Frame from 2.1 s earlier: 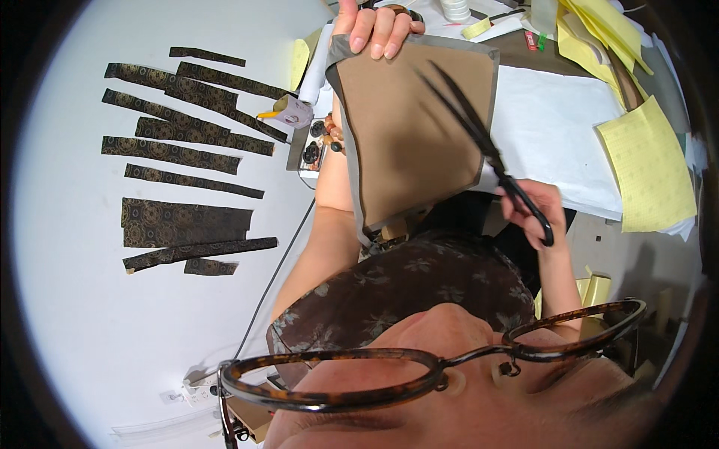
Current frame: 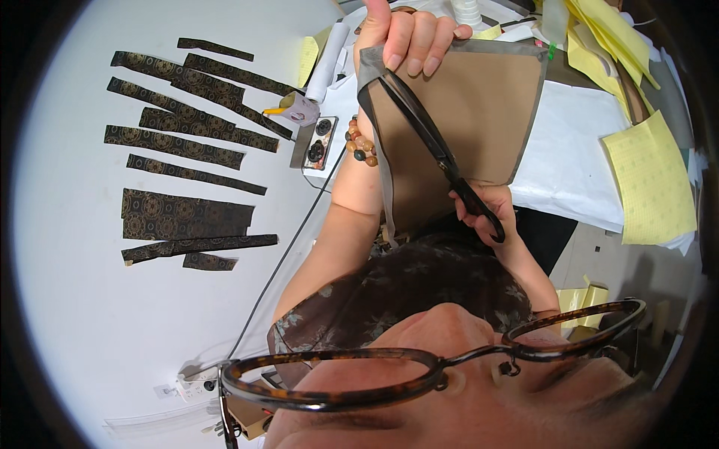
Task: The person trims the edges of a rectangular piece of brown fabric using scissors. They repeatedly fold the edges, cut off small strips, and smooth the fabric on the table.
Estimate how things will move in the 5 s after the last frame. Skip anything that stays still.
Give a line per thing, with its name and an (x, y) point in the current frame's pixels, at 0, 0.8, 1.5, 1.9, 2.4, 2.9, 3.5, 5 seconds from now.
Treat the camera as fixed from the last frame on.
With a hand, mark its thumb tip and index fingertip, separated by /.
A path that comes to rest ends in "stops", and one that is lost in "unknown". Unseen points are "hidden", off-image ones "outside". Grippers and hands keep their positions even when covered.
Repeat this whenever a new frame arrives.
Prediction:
brown fabric panel with gray edging: (452, 126) (459, 120) (455, 125) (458, 122) (452, 123) (420, 116) (447, 136) (466, 171)
black tailor's scissors: (447, 166) (453, 163) (448, 167) (452, 165) (448, 167) (556, 141) (583, 156) (583, 156)
left hand: outside/(385, 67) outside/(392, 57) outside/(391, 61) outside/(393, 59) outside/(392, 65) (327, 5)/(361, 69) outside/(404, 48) (529, 65)/(504, 96)
right hand: (482, 223)/(451, 195) (494, 217)/(453, 194) (481, 221)/(450, 195) (485, 221)/(454, 195) (501, 216)/(455, 204) (555, 190)/(547, 170) (499, 127)/(496, 101) (517, 99)/(511, 114)

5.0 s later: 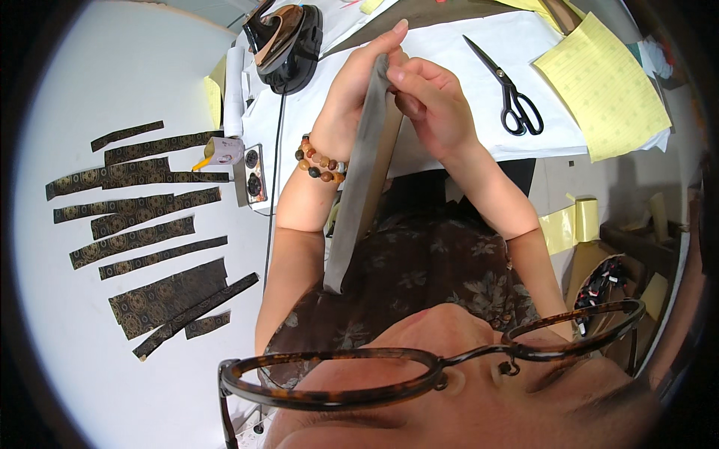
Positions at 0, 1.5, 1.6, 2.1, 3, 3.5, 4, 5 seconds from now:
brown fabric panel with gray edging: (371, 168) (393, 169) (392, 168) (389, 170) (376, 168) (377, 171) (381, 171) (390, 173)
left hand: (396, 28)/(382, 74) (406, 30)/(408, 62) (406, 30)/(411, 59) (407, 31)/(416, 66) (386, 37)/(399, 72) (387, 38)/(404, 74) (397, 39)/(408, 76) (406, 44)/(417, 77)
right hand: (394, 72)/(394, 90) (411, 73)/(415, 95) (407, 71)/(416, 98) (399, 77)/(413, 108) (405, 74)/(405, 92) (412, 86)/(402, 111) (412, 76)/(416, 94) (429, 86)/(430, 98)

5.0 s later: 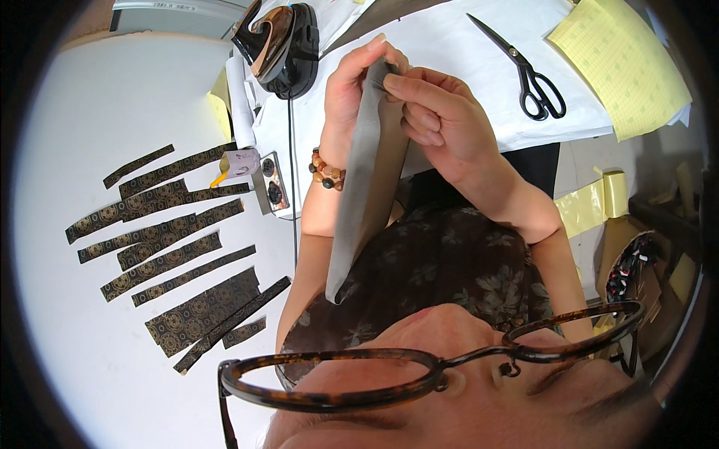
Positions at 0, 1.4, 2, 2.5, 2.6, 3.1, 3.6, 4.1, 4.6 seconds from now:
brown fabric panel with gray edging: (371, 177) (333, 141) (432, 123) (412, 126) (409, 125) (402, 126) (406, 126) (414, 130) (407, 130)
left hand: (367, 38)/(387, 70) (209, 92)/(232, 90) (337, 137)/(349, 133) (351, 155)/(351, 143) (353, 156)/(352, 144) (354, 158)/(349, 147) (367, 165)/(358, 145) (366, 163)/(362, 146) (355, 145)/(354, 142)
right hand: (393, 80)/(398, 92) (410, 110)/(415, 97) (452, 68)/(454, 49) (361, 143)/(374, 141) (361, 144)/(373, 141) (366, 143)/(378, 142) (366, 137)/(378, 136) (360, 129)/(371, 132) (537, 70)/(537, 62)

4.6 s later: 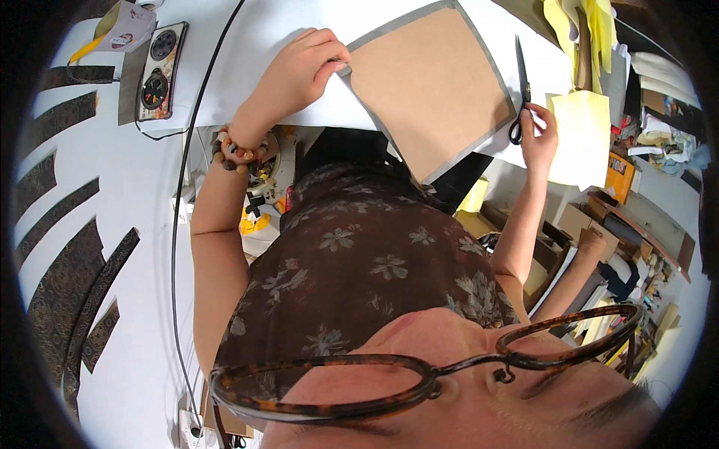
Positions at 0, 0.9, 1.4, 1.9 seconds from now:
brown fabric panel with gray edging: (429, 90) (423, 91) (415, 96) (414, 98)
black tailor's scissors: (526, 92) (528, 87) (440, 88) (430, 82)
left hand: (339, 64)/(339, 59) (341, 87)/(340, 82) stops
right hand: (532, 112)/(535, 107) (521, 135)/(534, 119) (473, 126)/(474, 104) (467, 122)/(465, 99)

